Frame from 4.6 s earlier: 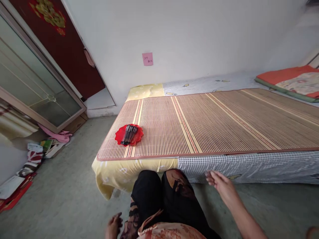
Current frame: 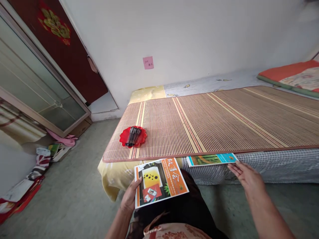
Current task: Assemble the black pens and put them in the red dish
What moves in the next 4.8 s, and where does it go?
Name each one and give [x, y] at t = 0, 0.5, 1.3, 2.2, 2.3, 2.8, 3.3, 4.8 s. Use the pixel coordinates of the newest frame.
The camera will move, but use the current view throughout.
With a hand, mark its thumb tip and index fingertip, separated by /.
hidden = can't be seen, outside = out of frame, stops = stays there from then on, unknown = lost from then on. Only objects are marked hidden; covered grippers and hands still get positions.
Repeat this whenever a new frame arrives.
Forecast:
orange-covered magazine: [160, 182] [169, 169] [164, 162] [162, 159] [162, 159] [162, 159] [163, 157] hidden
blue-green magazine: [212, 159] [213, 158] [208, 156] [207, 155] [206, 155] [206, 155] [207, 155] hidden
left hand: [145, 178]/[145, 174] [151, 160]/[155, 160] [155, 168]/[155, 164] [161, 160]/[163, 158] [161, 160]/[164, 159] [161, 160]/[163, 156] [162, 159]/[164, 158] [183, 144]/[181, 135]
right hand: [232, 161]/[238, 162] [218, 158]/[220, 161] [210, 153]/[210, 158] [208, 153]/[210, 159] [208, 153]/[211, 159] [208, 153]/[210, 159] [207, 152]/[209, 158] [218, 137]/[217, 135]

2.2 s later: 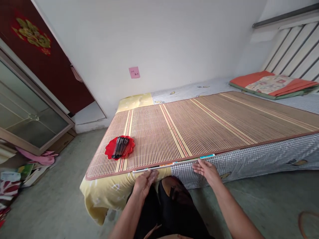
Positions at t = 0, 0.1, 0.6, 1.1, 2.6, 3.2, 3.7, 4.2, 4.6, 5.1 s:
left hand: [150, 169]/[152, 167] [151, 170]/[154, 168] [151, 169]/[153, 165] [151, 168]/[154, 166] [171, 151]/[169, 142] [167, 144]/[164, 137] [166, 139]/[163, 133] [151, 143]/[148, 138] [150, 148]/[146, 141] [148, 149]/[146, 142]
right hand: [195, 157]/[197, 162] [195, 157]/[198, 163] [195, 157]/[197, 162] [193, 157]/[196, 162] [201, 140]/[201, 139] [175, 142]/[178, 135] [167, 139]/[171, 132] [181, 138]/[185, 132] [199, 136]/[205, 132] [145, 144]/[147, 137]

